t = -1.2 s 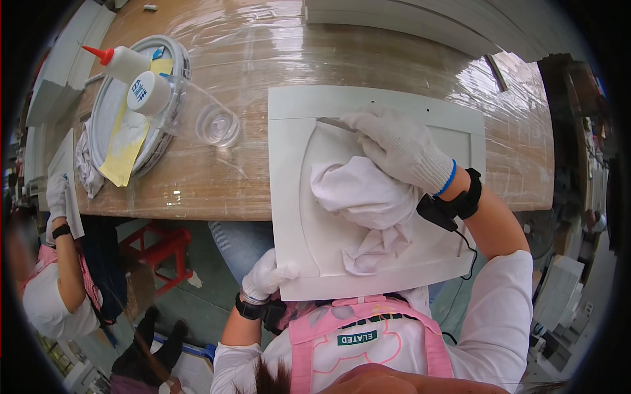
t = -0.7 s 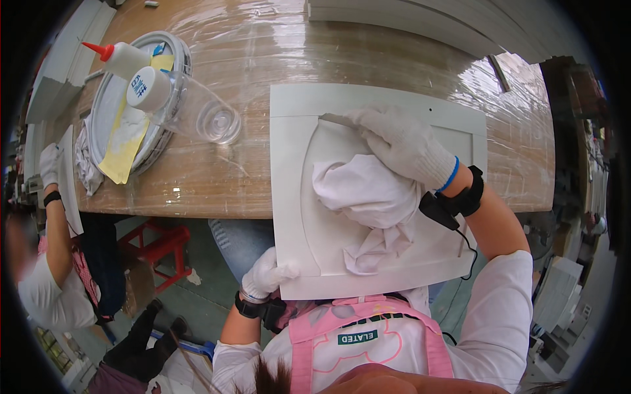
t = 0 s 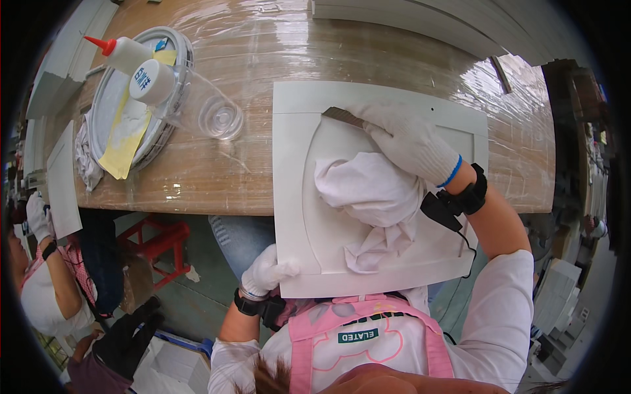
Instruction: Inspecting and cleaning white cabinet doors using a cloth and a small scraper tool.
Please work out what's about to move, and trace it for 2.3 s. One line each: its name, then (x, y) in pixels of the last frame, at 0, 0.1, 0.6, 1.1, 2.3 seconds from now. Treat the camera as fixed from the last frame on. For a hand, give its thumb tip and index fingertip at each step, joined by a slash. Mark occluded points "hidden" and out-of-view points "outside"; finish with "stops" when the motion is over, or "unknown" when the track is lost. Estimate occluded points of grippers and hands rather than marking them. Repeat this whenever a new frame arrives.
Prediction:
small metal scraper blade: (343, 116) (343, 116) (345, 115) (343, 115) (358, 67)
right hand: (369, 124)/(355, 112) (371, 124)/(355, 112) (374, 123)/(355, 109) (372, 121)/(352, 108) (378, 74)/(367, 65)

